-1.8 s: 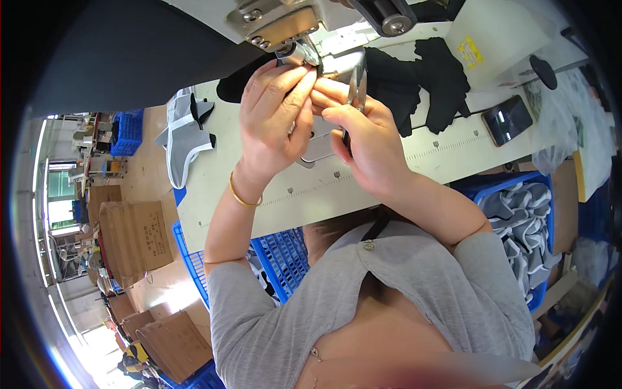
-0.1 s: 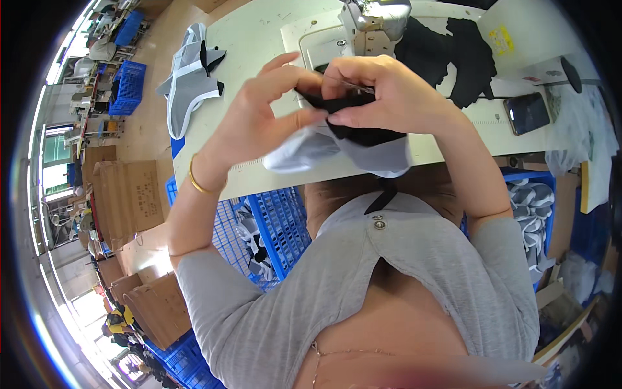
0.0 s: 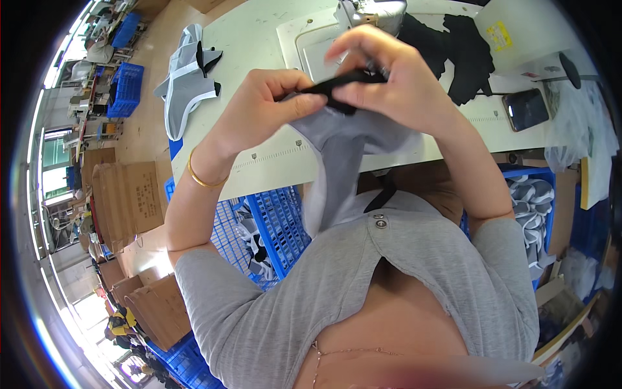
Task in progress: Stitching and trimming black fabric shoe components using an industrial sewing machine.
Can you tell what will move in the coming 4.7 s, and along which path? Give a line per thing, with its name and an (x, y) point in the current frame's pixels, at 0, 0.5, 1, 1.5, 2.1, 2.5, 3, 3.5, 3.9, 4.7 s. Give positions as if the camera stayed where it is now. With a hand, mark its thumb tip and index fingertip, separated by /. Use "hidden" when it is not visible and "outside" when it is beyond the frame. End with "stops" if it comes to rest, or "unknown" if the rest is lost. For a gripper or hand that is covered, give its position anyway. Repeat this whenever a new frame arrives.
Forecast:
grey and black fabric shoe upper: (345, 131) (356, 116) (359, 136) (358, 122) (366, 131) (366, 133) (366, 144) (362, 126) (347, 110) (345, 82)
metal thread snips: (375, 70) (401, 93) (412, 94) (414, 93) (423, 130) (407, 161) (397, 124) (416, 105) (425, 77) (423, 39)
left hand: (318, 115)/(317, 109) (324, 92)/(319, 84) (317, 108)/(322, 86) (335, 104)/(336, 99) (325, 86)/(335, 88) (351, 125)/(343, 129) (337, 120)/(332, 112) (334, 86)/(332, 82) (342, 44)/(342, 45) (327, 10)/(331, 3)
right hand: (344, 90)/(335, 63) (358, 102)/(361, 104) (374, 106)/(362, 98) (374, 104)/(369, 94) (391, 130)/(371, 113) (390, 135)/(368, 122) (377, 128)/(369, 114) (378, 109)/(382, 103) (383, 73)/(381, 78) (383, 38)/(380, 46)

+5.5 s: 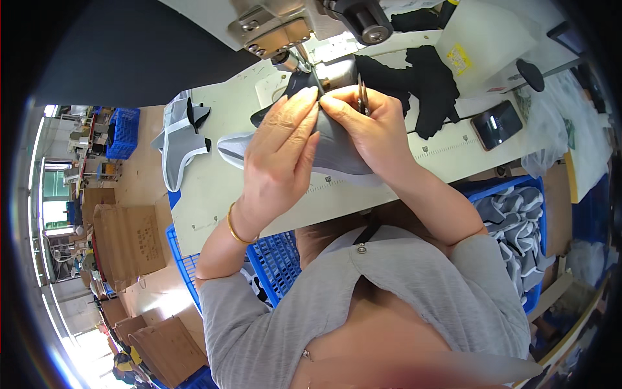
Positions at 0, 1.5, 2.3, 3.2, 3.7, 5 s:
grey and black fabric shoe upper: (326, 146) (328, 138) (328, 129) (273, 144) (317, 193) (317, 210)
metal thread snips: (363, 97) (368, 95) (366, 83) (360, 139) (355, 171) (368, 173)
left hand: (310, 132)/(317, 107) (303, 97)/(310, 83) (297, 104)/(308, 83) (259, 144)/(256, 132) (304, 165)/(279, 138) (330, 186)/(329, 180)
right hand: (326, 101)/(324, 107) (331, 100)/(329, 107) (328, 86)/(326, 92) (321, 156)/(308, 115) (346, 185)/(345, 177) (347, 176)/(348, 173)

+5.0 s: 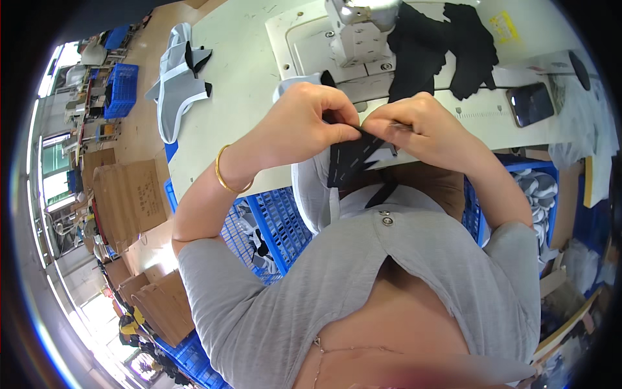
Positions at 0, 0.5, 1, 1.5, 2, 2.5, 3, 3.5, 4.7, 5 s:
grey and black fabric shoe upper: (335, 165) (344, 159) (344, 166) (335, 147) (287, 60) (281, 38) (281, 36) (263, 27) (239, 15) (235, 16)
metal thread snips: (398, 127) (375, 136) (392, 134) (397, 133) (407, 48) (410, 32) (407, 33) (383, 34) (391, 32) (385, 35)
left hand: (352, 138)/(351, 131) (351, 139)/(351, 134) (357, 144)/(350, 134) (336, 128)/(338, 119) (320, 15)/outside (288, 5)/outside (273, 13)/outside (167, 23)/(162, 5) (330, 25)/(342, 4) (341, 27)/(349, 12)
right hand: (375, 128)/(374, 124) (370, 142)/(376, 139) (383, 142)/(389, 139) (385, 135)/(377, 122) (364, 44)/(357, 57) (367, 24)/(357, 35) (362, 30)/(352, 38) (344, 32)/(341, 51) (354, 29)/(347, 49) (347, 32)/(340, 43)

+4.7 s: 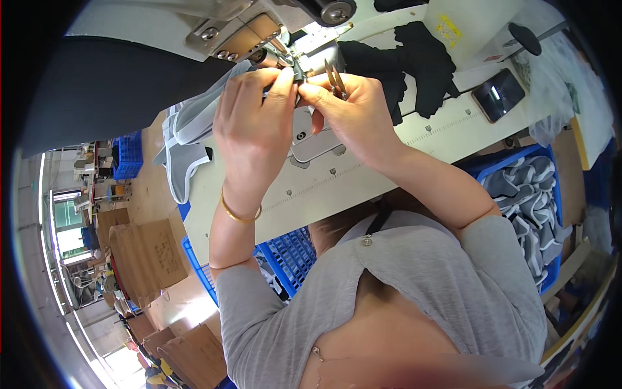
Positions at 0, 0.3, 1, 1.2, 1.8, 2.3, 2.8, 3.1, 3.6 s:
grey and black fabric shoe upper: (216, 99) (212, 100) (222, 87) (225, 86) (224, 87) (227, 102) (229, 122) (302, 204) (320, 203)
metal thread snips: (335, 83) (332, 86) (325, 88) (324, 87) (322, 88) (380, 113) (347, 156) (325, 151) (328, 148)
left hand: (287, 91)/(289, 72) (296, 90)/(297, 77) (279, 102)/(289, 76) (279, 103)/(288, 76) (277, 101)/(287, 76) (281, 96)/(260, 68) (201, 110)/(200, 108) (281, 159)/(288, 159) (303, 159)/(313, 156)
right hand: (305, 89)/(305, 107) (301, 93)/(299, 103) (299, 101)/(285, 106) (300, 102)/(287, 106) (296, 110)/(276, 84) (357, 107)/(332, 101) (329, 168)/(325, 152) (320, 170)/(326, 145) (332, 165)/(338, 145)

